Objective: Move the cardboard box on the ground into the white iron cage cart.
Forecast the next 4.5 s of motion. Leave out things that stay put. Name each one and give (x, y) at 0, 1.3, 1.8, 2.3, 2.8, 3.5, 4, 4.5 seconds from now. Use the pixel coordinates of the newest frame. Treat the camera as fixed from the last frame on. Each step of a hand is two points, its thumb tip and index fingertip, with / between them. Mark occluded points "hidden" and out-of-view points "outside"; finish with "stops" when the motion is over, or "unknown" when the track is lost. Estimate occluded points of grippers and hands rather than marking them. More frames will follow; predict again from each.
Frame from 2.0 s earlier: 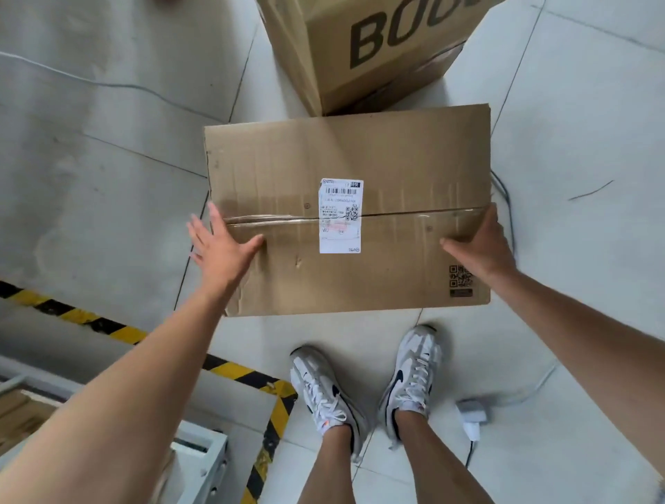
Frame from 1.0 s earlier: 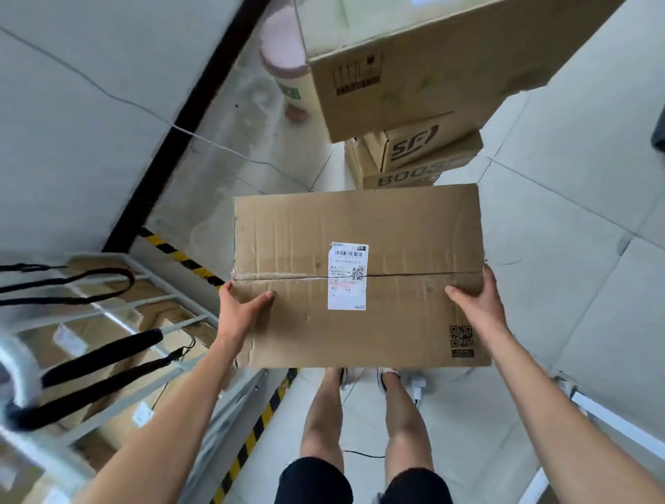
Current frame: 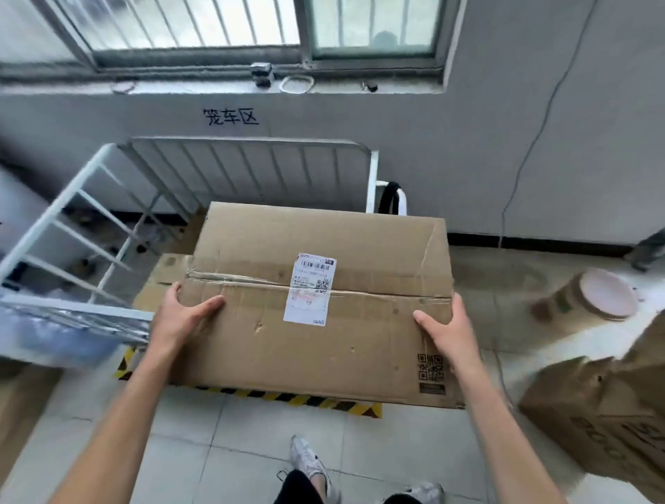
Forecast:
large plain cardboard box with shipping label and QR code: (322, 296) (271, 237) (301, 232) (309, 222) stops
left hand: (225, 300)/(183, 285) (227, 238)/(217, 238) (267, 232)/(251, 223) (293, 244)/(286, 232) (294, 242)/(287, 228) (292, 241)/(295, 221) (459, 377)/(488, 339) outside
right hand: (413, 313)/(442, 297) (318, 249)/(337, 248) (343, 249)/(360, 243) (325, 245)/(340, 238) (324, 243)/(341, 235) (298, 240)/(326, 229) (474, 398)/(537, 421) outside

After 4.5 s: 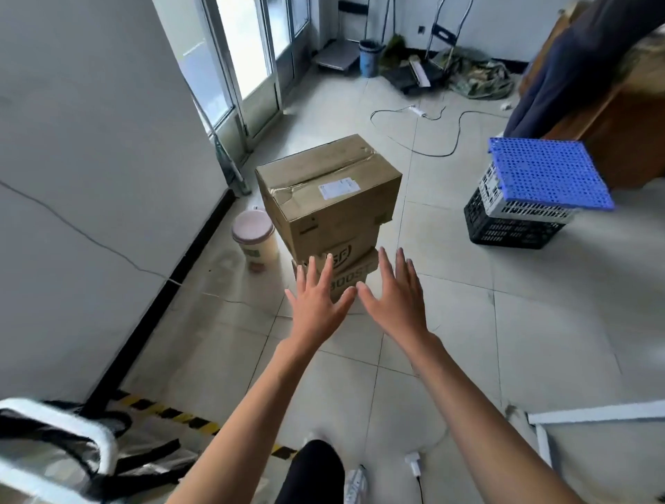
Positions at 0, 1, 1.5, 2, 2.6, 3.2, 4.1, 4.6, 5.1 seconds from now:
cardboard box with red 40 and green lettering: (328, 192) (322, 227) (317, 228) (219, 258) (181, 501) outside outside outside outside
left hand: (354, 286)/(329, 253) (302, 188)/(263, 190) (295, 182)/(280, 190) (223, 223)/(187, 253) outside outside outside outside outside
right hand: (360, 281)/(383, 247) (362, 165)/(371, 151) (357, 149)/(367, 138) (276, 145)/(268, 131) (223, 352)/(194, 319) outside/(94, 480) outside outside outside/(134, 487)

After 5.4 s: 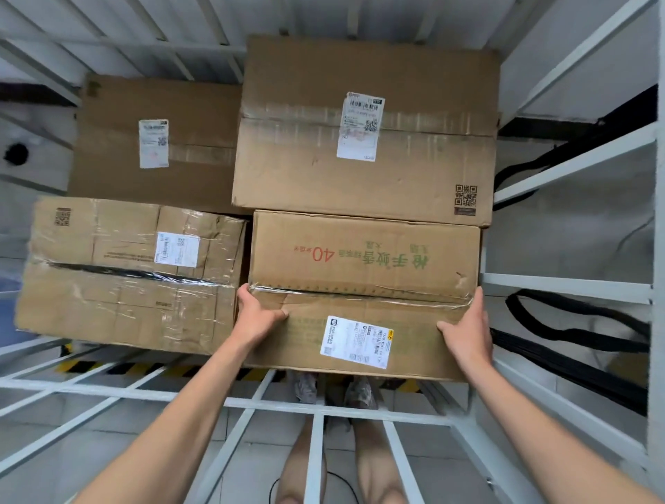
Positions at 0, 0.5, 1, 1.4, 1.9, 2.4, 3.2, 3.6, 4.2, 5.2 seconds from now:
left hand: (288, 312)/(247, 287) (287, 323)/(239, 283) (402, 454)/(363, 339) outside unknown
right hand: (440, 322)/(483, 287) (448, 337)/(480, 297) (490, 480)/(554, 393) outside unknown

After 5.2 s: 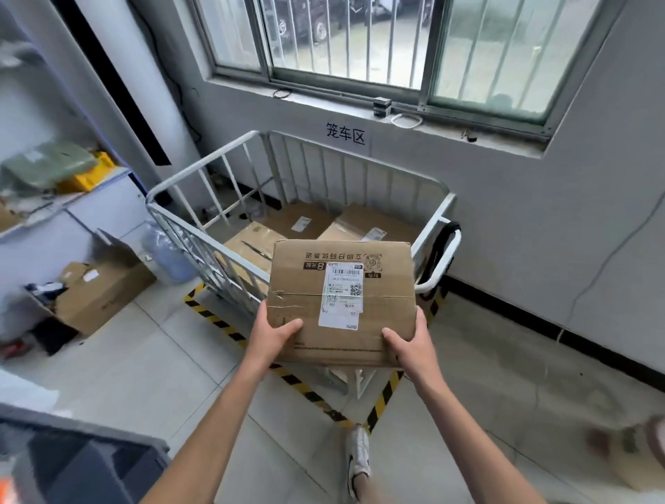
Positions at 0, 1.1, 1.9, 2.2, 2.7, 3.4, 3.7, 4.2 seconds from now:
small SF cardboard box: (342, 298) (234, 203) (246, 198) (253, 207) (296, 196) (310, 206) (308, 211) (305, 205)
left hand: (303, 321)/(283, 301) (194, 192)/(191, 198) (220, 188)/(220, 188) (234, 197)/(232, 196) (279, 191)/(278, 188) (294, 203)/(293, 199) (290, 210)/(289, 206) (292, 205)/(292, 196)
right hand: (384, 330)/(407, 305) (252, 202)/(273, 203) (260, 205)/(282, 211) (263, 214)/(281, 222) (302, 204)/(318, 209) (318, 218)/(330, 217) (314, 224)/(326, 221) (308, 220)/(324, 216)

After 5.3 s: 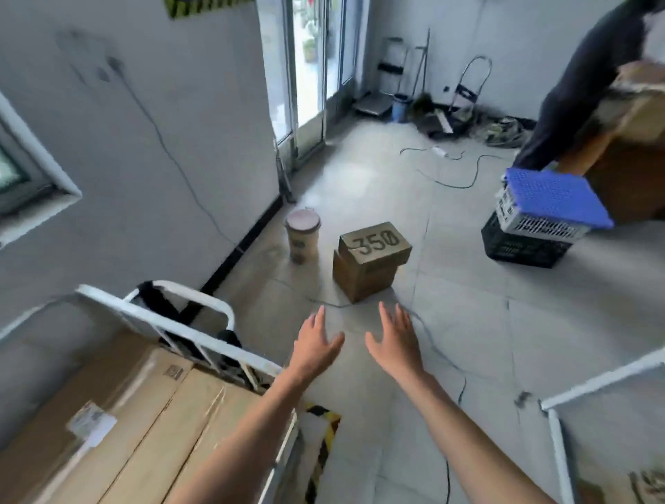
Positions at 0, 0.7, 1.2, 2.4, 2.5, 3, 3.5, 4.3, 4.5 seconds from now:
350 BOOST shoe box: (374, 247) (374, 247) (374, 247) (372, 249) (371, 247) (354, 200) (311, 166) (235, 241) (225, 275)
left hand: (344, 333)/(320, 308) (406, 225)/(391, 218) (399, 199)/(389, 198) (363, 247)/(353, 250) (360, 245)/(353, 248) (342, 200)/(328, 201) (305, 165)/(283, 171) (262, 252)/(245, 281) (257, 290)/(243, 316)
right hand: (369, 332)/(384, 302) (420, 225)/(430, 214) (414, 202)/(420, 198) (393, 242)/(401, 243) (393, 240)/(399, 241) (377, 190)/(382, 194) (340, 154)/(339, 153) (253, 205)/(237, 202) (241, 230)/(221, 231)

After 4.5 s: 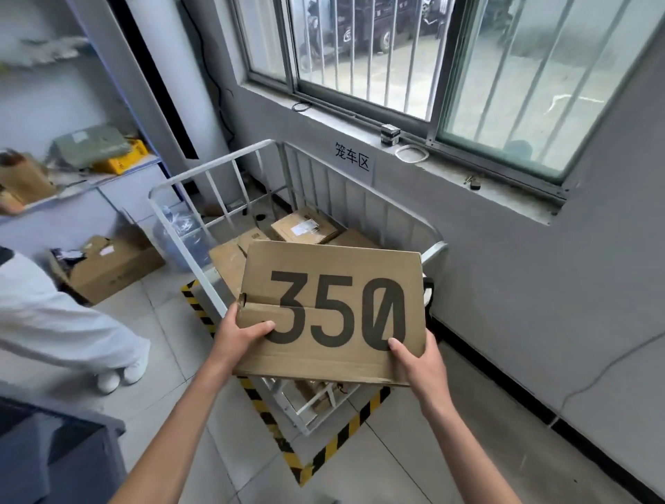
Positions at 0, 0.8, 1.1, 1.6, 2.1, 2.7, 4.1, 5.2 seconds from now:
350 BOOST shoe box: (332, 311) (249, 242) (211, 218) (214, 211) (232, 207) (250, 233) (251, 234) (258, 241)
left hand: (275, 322)/(258, 304) (208, 257)/(201, 251) (178, 225)/(176, 222) (193, 213)/(191, 208) (216, 212)/(218, 208) (237, 237)/(240, 232) (252, 263)/(263, 249) (247, 248)/(249, 236)
right hand: (391, 339)/(409, 322) (294, 263)/(308, 256) (254, 247)/(266, 242) (240, 249)/(255, 253) (245, 241)/(259, 246) (255, 265)/(268, 273) (254, 278)/(271, 281) (262, 266)/(279, 274)

